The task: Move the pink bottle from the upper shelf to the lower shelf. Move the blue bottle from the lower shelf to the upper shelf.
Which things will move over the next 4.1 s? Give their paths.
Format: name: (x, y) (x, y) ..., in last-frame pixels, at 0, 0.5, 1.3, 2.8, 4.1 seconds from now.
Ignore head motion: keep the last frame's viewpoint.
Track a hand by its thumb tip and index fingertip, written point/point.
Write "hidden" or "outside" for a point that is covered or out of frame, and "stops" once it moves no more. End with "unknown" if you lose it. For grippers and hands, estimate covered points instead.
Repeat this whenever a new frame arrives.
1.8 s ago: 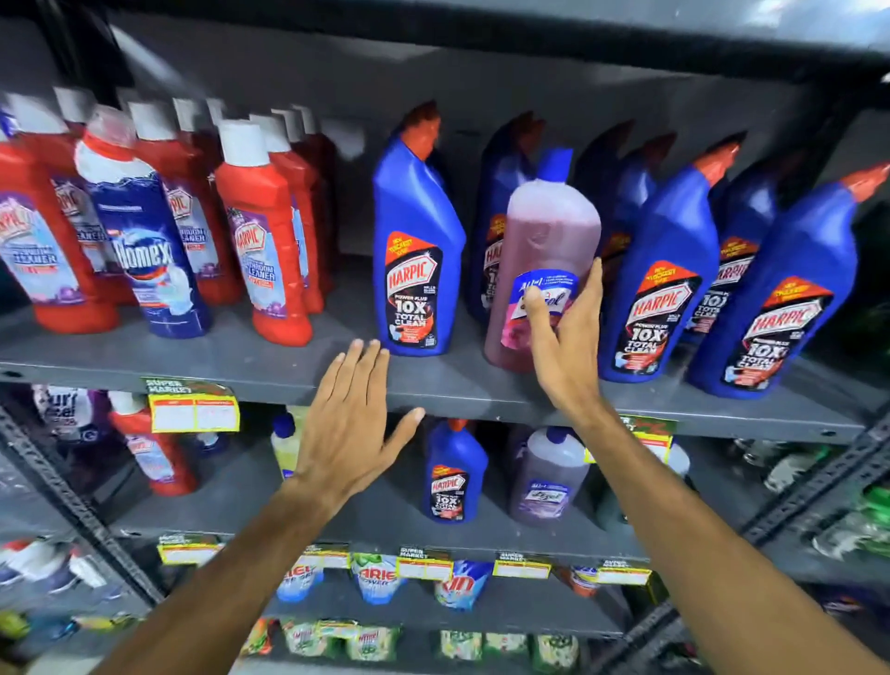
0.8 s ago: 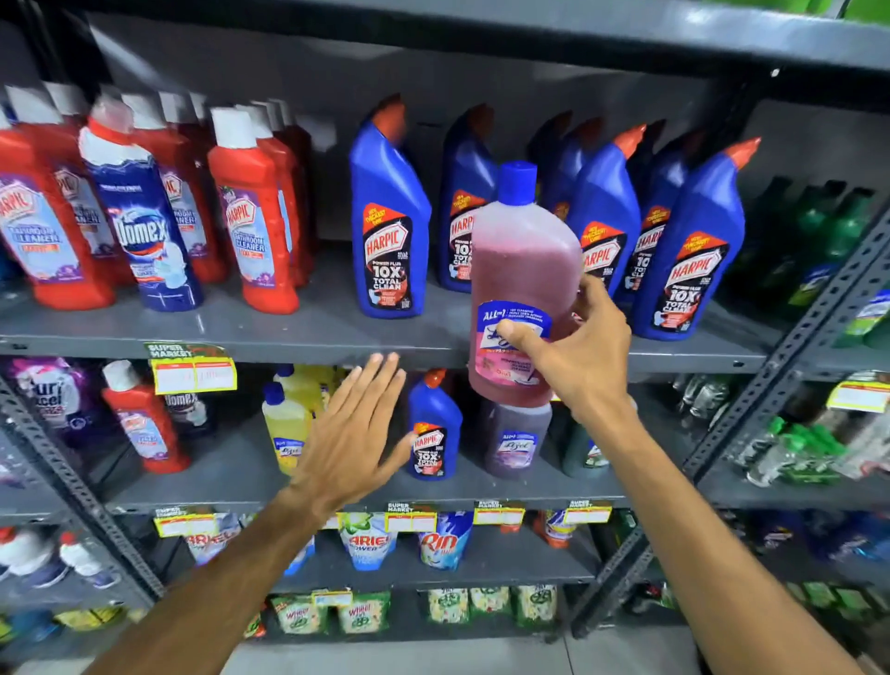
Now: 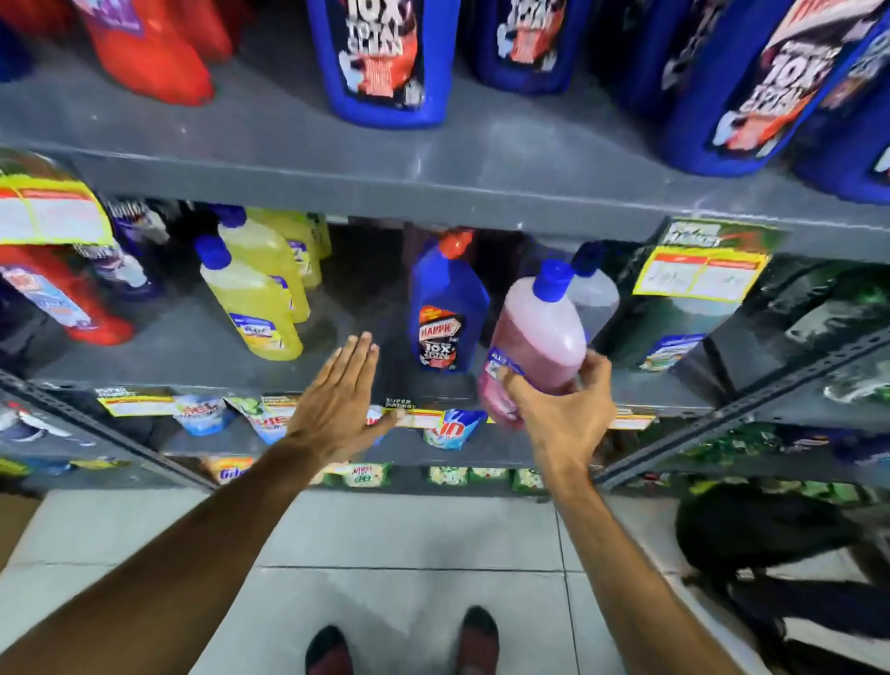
pink Lizol bottle: (535, 345) (521, 328) (520, 317) stops
blue Harpic bottle: (446, 309) (446, 309) (436, 302) outside outside
left hand: (400, 410)/(369, 347) (404, 391)/(370, 342) (405, 390)/(372, 339) (384, 153)/(247, 1) (386, 169)/(290, 67)
right hand: (504, 368)/(565, 350) (492, 340)/(549, 337) (434, 300)/(467, 250) outside (520, 108)/(568, 32)

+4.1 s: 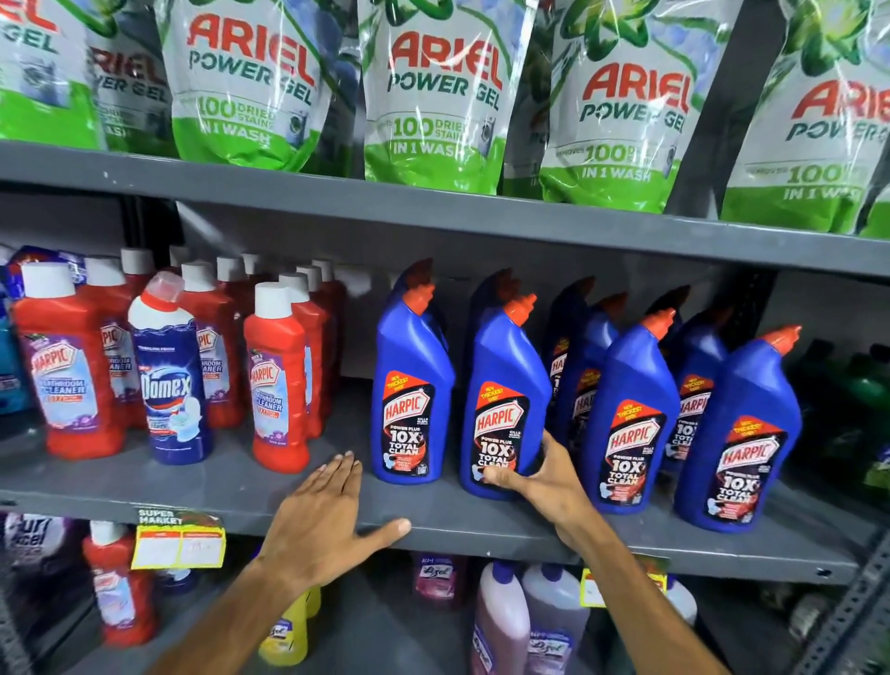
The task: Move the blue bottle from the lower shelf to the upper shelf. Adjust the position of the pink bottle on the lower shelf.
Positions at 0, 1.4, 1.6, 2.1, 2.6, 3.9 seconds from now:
pink Lizol bottle: (501, 623) (501, 624) (500, 623) (409, 628) (434, 606) (449, 599)
blue Harpic bottle: (503, 401) (506, 437) stops
left hand: (403, 522)/(353, 450) outside/(371, 635) outside/(369, 638) outside/(367, 648) outside/(370, 639) outside/(370, 636)
right hand: (482, 480)/(506, 435) (477, 652)/(517, 629) (477, 653)/(516, 639) (420, 668)/(439, 615) (422, 648)/(448, 605) outside/(460, 632)

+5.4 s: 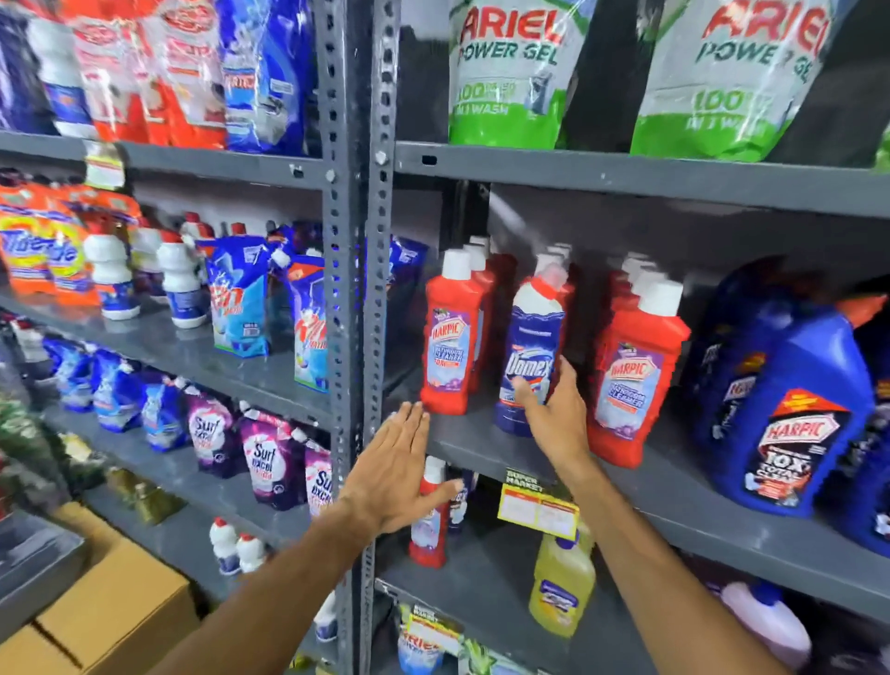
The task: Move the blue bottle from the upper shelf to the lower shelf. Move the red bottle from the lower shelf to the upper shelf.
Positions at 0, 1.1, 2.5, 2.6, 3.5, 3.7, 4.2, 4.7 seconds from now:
dark blue Domex bottle: (531, 355) (468, 509) (488, 528) stops
red Harpic bottle: (428, 520) (428, 520) (428, 520) (428, 520) (442, 493) (473, 406) (513, 361) (521, 360)
left hand: (459, 480)/(421, 409) (422, 620)/(390, 544) (438, 617)/(405, 564) (438, 617)/(405, 564) (399, 569)/(370, 510) (427, 490)/(394, 423) (465, 444)/(418, 400) (465, 446)/(420, 404)
right hand: (518, 383)/(550, 360) (451, 551)/(475, 521) (455, 574)/(474, 565) (432, 557)/(457, 539) (431, 524)/(442, 485) (459, 436)/(474, 409) (504, 372)/(522, 354) (500, 428)/(523, 396)

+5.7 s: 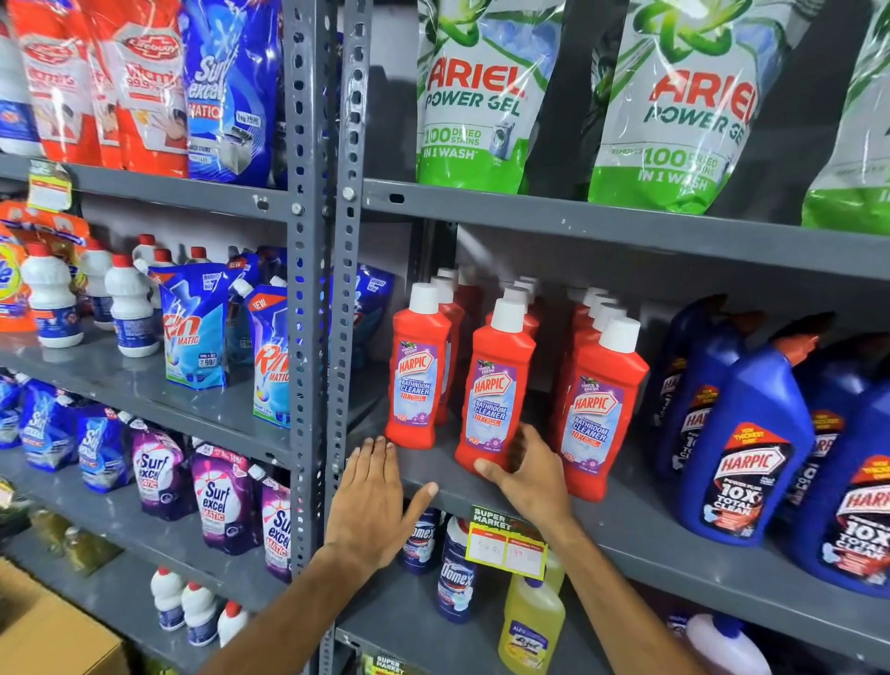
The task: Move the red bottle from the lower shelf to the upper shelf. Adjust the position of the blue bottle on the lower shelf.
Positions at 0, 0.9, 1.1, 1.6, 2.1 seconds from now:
dark blue Domex bottle: (456, 573) (456, 573) (455, 556) (401, 547) (401, 547)
red Harpic bottle: (495, 390) (525, 396) stops
left hand: (430, 482)/(384, 437) (403, 636)/(370, 589) stops
right hand: (474, 465)/(505, 427) (445, 614)/(473, 582) (441, 603)/(463, 581) (386, 601)/(408, 574) (387, 596)/(413, 572)

